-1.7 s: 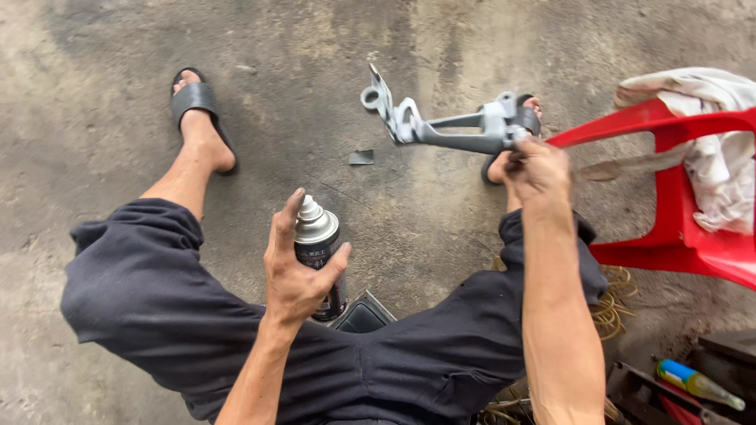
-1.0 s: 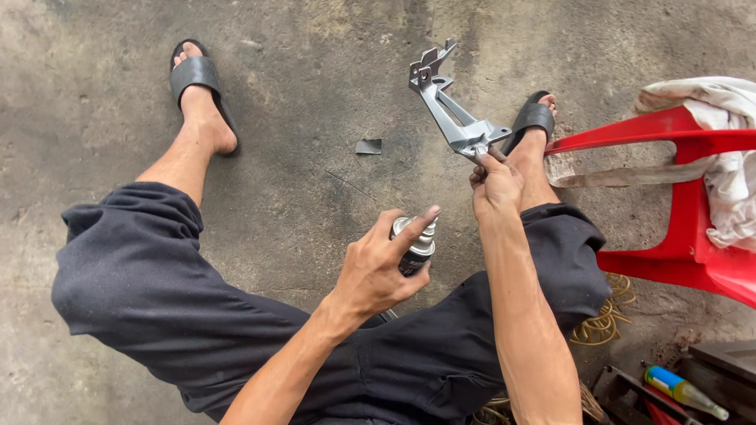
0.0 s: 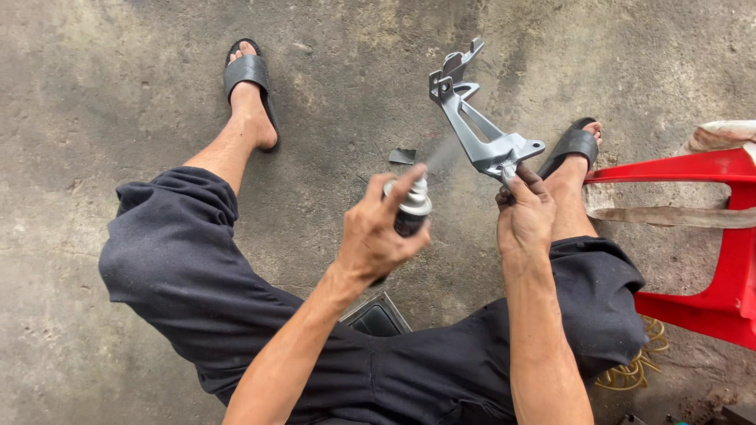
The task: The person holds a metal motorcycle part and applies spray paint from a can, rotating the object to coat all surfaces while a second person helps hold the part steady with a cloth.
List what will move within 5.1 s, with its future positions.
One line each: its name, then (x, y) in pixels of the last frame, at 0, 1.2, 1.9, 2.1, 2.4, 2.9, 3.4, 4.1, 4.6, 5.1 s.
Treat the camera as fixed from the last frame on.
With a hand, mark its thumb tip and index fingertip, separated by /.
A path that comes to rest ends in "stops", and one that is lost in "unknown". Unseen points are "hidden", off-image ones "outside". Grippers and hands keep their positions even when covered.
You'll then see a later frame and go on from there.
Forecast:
grey metal footpeg bracket: (477, 122) (481, 161) (473, 183) (469, 183) (474, 184) (469, 187) (526, 177) (673, 139) (618, 149) (577, 167)
black spray paint can: (408, 213) (406, 249) (433, 244) (439, 268) (425, 210) (414, 217) (355, 263) (419, 273) (442, 328) (422, 298)
left hand: (423, 224)/(422, 170) (413, 270)/(429, 207) (447, 260)/(457, 191) (452, 290)/(468, 221) (440, 225)/(445, 150) (435, 230)/(433, 163) (386, 267)/(373, 189) (440, 303)/(469, 279) (462, 357)/(494, 310) (452, 324)/(450, 250)
right hand: (505, 175)/(516, 166) (532, 164)/(534, 141) (518, 177)/(511, 161) (515, 179)/(508, 163) (512, 185)/(507, 167) (497, 192)/(503, 178) (609, 180)/(581, 141) outside (753, 163)/outside (700, 185)/(700, 164)

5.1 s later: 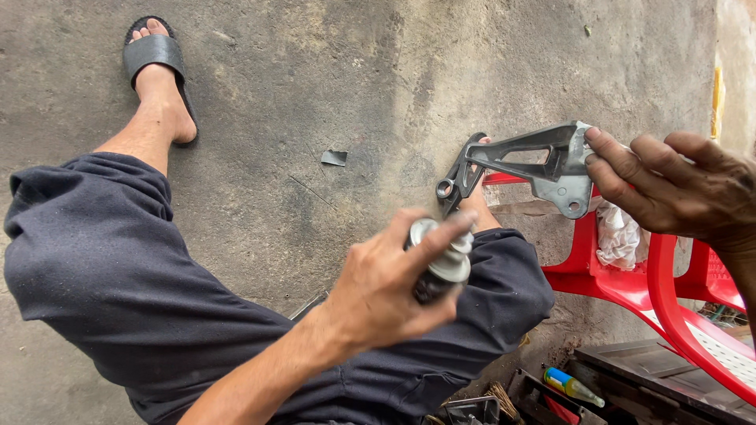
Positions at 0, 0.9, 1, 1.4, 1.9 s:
grey metal footpeg bracket: (526, 159) (513, 169) (514, 169) (511, 172) (512, 175)
black spray paint can: (435, 264) (433, 256) (407, 243) (425, 255) (439, 253)
left hand: (454, 286)/(468, 218) (452, 280)/(460, 211) (434, 250)/(433, 184) (455, 267)/(450, 178) (462, 270)/(465, 187)
right hand: (604, 169)/(601, 157) (576, 191)/(575, 170) (576, 191)/(578, 167) (580, 192)/(570, 174) (577, 197)/(571, 175)

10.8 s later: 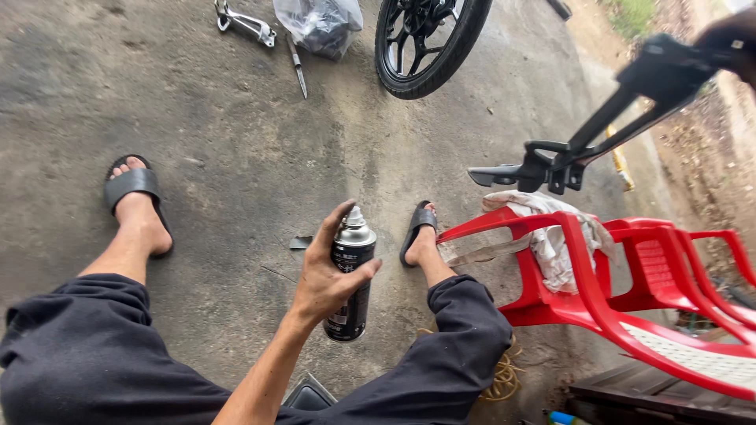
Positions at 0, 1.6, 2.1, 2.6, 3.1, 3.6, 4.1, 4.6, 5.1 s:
grey metal footpeg bracket: hidden hidden hidden (555, 132) (489, 185) (478, 185) (472, 190) stops
black spray paint can: (351, 277) (417, 283) (405, 275) (357, 282) (384, 280) (354, 309) (399, 259) (399, 273) (409, 276)
left hand: (376, 260)/(354, 200) (446, 269)/(421, 195) (442, 265)/(412, 194) (380, 299)/(370, 236) (384, 309)/(412, 253) (358, 335)/(389, 285) (416, 281)/(435, 243) (410, 296)/(432, 254) (427, 298)/(445, 261)

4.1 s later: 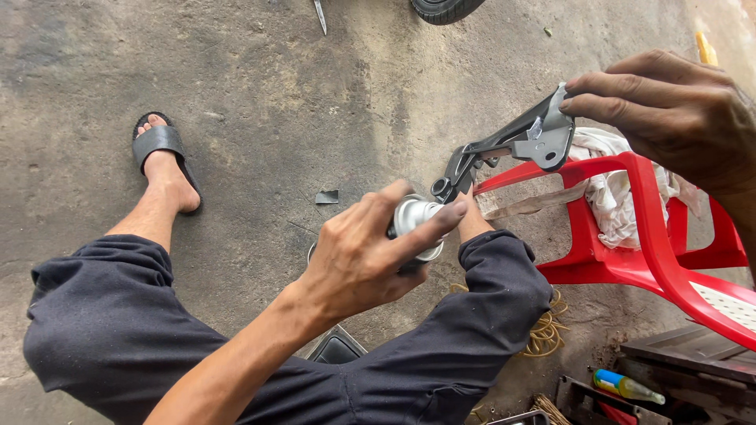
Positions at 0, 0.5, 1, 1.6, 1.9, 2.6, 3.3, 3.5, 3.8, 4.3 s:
grey metal footpeg bracket: (510, 142) (510, 144) (506, 148) (508, 156) (514, 153) (525, 146) (527, 156) (521, 159) stops
black spray paint can: (411, 234) (411, 249) (422, 255) (434, 269) (407, 277) (402, 278) (433, 285) (443, 247) (442, 280) (405, 206)
left hand: (434, 258)/(454, 215) (426, 276)/(450, 229) (445, 280)/(465, 240) (463, 308)/(477, 254) (418, 295)/(444, 251) (419, 296)/(427, 240) (438, 310)/(474, 263) (454, 261)/(481, 216) (451, 301)/(486, 255) (429, 217)/(420, 144)
right hand: (592, 108)/(569, 103) (603, 119)/(570, 108) (588, 121)/(570, 105) (608, 112)/(581, 103) (611, 108)/(588, 99) (593, 114)/(588, 91) (589, 117)/(574, 118) (580, 125)/(564, 121) (585, 128)/(566, 124) (575, 132)/(559, 115)

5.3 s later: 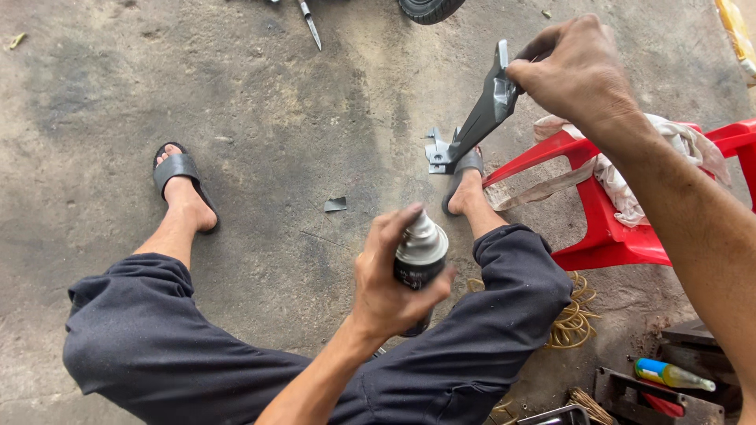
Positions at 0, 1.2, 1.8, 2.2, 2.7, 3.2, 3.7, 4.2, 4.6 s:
grey metal footpeg bracket: (480, 118) (480, 103) (480, 101) (494, 99) (498, 96) (535, 80) (515, 108) (464, 148) (443, 162)
black spray paint can: (418, 269) (418, 266) (400, 252) (406, 265) (359, 263) (379, 274) (339, 307) (349, 316) (375, 295)
left hand: (450, 268)/(415, 207) (446, 269)/(425, 236) (422, 255)/(404, 220) (421, 284)/(424, 232) (388, 256)/(351, 203) (406, 279)/(383, 225) (370, 315)/(335, 254) (368, 338)/(372, 275) (391, 314)/(403, 255)
right hand: (509, 69)/(511, 70) (519, 48)/(529, 52) (526, 43)/(537, 45) (534, 48)/(553, 54) (559, 48)/(551, 17) (608, 3)/(601, 5) (565, 120)/(559, 104) (487, 170)/(485, 163) (483, 181)/(484, 173)

